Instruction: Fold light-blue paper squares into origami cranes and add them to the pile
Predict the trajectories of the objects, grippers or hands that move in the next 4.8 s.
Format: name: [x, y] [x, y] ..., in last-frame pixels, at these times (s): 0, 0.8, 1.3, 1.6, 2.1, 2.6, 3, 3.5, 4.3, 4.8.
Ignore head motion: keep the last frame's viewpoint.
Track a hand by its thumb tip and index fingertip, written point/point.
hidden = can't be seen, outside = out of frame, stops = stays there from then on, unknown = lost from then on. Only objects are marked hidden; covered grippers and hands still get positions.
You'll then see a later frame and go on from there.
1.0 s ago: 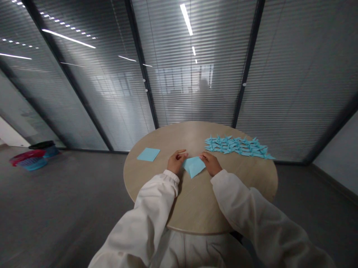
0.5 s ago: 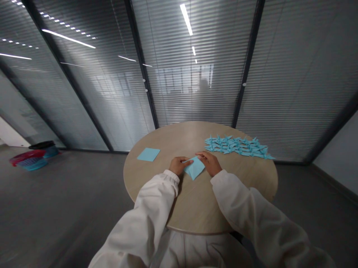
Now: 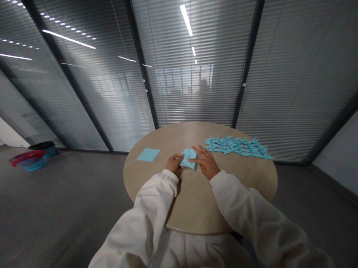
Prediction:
partly folded light-blue origami paper: [189, 158] [188, 157] [190, 156] [192, 157] [196, 154] stops
left hand: [186, 154]/[183, 157] [188, 157]/[187, 156] [191, 162]/[191, 157] [194, 163]/[193, 160] [193, 160]/[189, 152] [193, 160]/[189, 160] [193, 160]/[186, 156] [193, 162]/[188, 157] [192, 162]/[189, 158] [195, 163]/[194, 165]
right hand: [200, 161]/[189, 160] [194, 163]/[193, 163] [195, 161]/[195, 162] [196, 160]/[196, 161] [199, 156]/[201, 154] [201, 154]/[206, 149] [202, 153]/[207, 149] [203, 153]/[207, 147] [205, 152]/[209, 146] [202, 155]/[205, 146]

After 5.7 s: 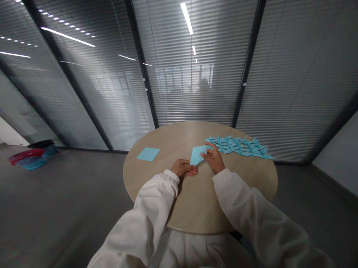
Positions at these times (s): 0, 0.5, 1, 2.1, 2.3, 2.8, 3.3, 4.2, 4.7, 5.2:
right hand: [202, 155]/[205, 144] [195, 160]/[200, 149] [197, 159]/[203, 147] [196, 161]/[198, 157] [196, 160]/[198, 158] [196, 161]/[197, 158] [196, 159]/[198, 158] [196, 159]/[197, 158] [198, 156]/[200, 158] [201, 151]/[201, 156]

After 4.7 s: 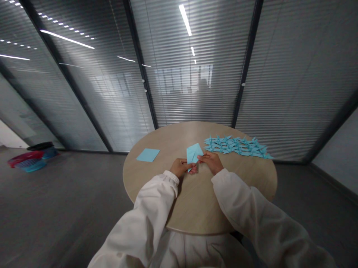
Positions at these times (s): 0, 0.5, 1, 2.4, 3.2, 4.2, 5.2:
left hand: [197, 166]/[196, 166] [198, 165]/[196, 166] [197, 165]/[195, 167] [195, 161]/[193, 159] [194, 159]/[191, 160] [192, 158]/[189, 161] [196, 163]/[195, 162]
right hand: [197, 156]/[200, 158] [201, 151]/[201, 156] [197, 155]/[201, 159] [196, 159]/[197, 163] [190, 166]/[192, 171] [190, 166]/[190, 172] [196, 155]/[199, 163]

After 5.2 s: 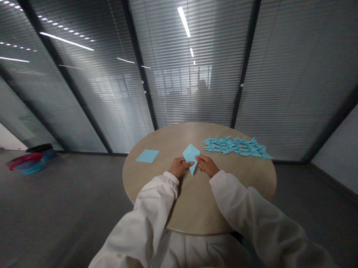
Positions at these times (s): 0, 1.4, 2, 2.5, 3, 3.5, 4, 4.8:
left hand: [195, 164]/[195, 163] [190, 159]/[186, 149] [192, 161]/[190, 162] [192, 162]/[191, 161] [189, 157]/[185, 157] [189, 158]/[188, 156] [188, 157]/[186, 156] [192, 160]/[193, 158]
right hand: [196, 157]/[199, 164] [199, 153]/[199, 165] [196, 156]/[199, 159] [196, 161]/[197, 154] [197, 161]/[198, 151] [199, 161]/[191, 159] [192, 165]/[192, 163] [197, 158]/[201, 159]

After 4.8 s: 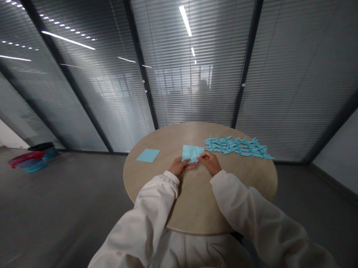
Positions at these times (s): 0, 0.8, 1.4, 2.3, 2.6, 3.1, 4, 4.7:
partly folded light-blue origami paper: [192, 153] [193, 152] [194, 154] [195, 158] stops
left hand: [192, 159]/[193, 157] [191, 158]/[186, 156] [189, 156]/[186, 157] [187, 155]/[186, 155] [186, 155]/[185, 155] stops
right hand: [197, 157]/[201, 159] [196, 160]/[200, 151] [194, 163]/[195, 162] [193, 164]/[193, 161] [193, 165]/[193, 162] [193, 166]/[192, 162] [193, 166]/[192, 163] [193, 168]/[192, 165]

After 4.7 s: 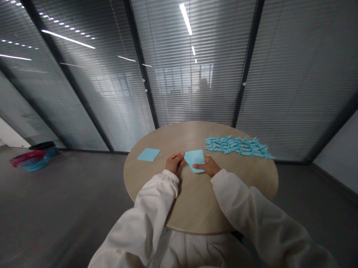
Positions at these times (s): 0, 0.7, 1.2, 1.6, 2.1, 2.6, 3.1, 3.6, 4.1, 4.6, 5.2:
partly folded light-blue origami paper: [195, 159] [194, 159] [194, 159] [195, 158] [195, 158] [195, 158] [195, 156] [195, 157] [195, 155] [196, 154] [198, 152]
left hand: [185, 153]/[183, 154] [183, 153]/[180, 153] [182, 151]/[180, 151] [191, 157]/[190, 159] [193, 159]/[190, 162] [194, 160]/[189, 163] [194, 160]/[189, 163] [194, 161]/[189, 164] [195, 162]/[190, 165] [196, 162]/[191, 166] [194, 159]/[191, 168]
right hand: [193, 167]/[193, 165] [193, 167]/[193, 165] [193, 167]/[193, 165] [194, 165]/[193, 162] [194, 165]/[193, 162] [194, 165]/[194, 163] [195, 164]/[195, 163] [194, 164]/[194, 163] [195, 162]/[195, 162] stops

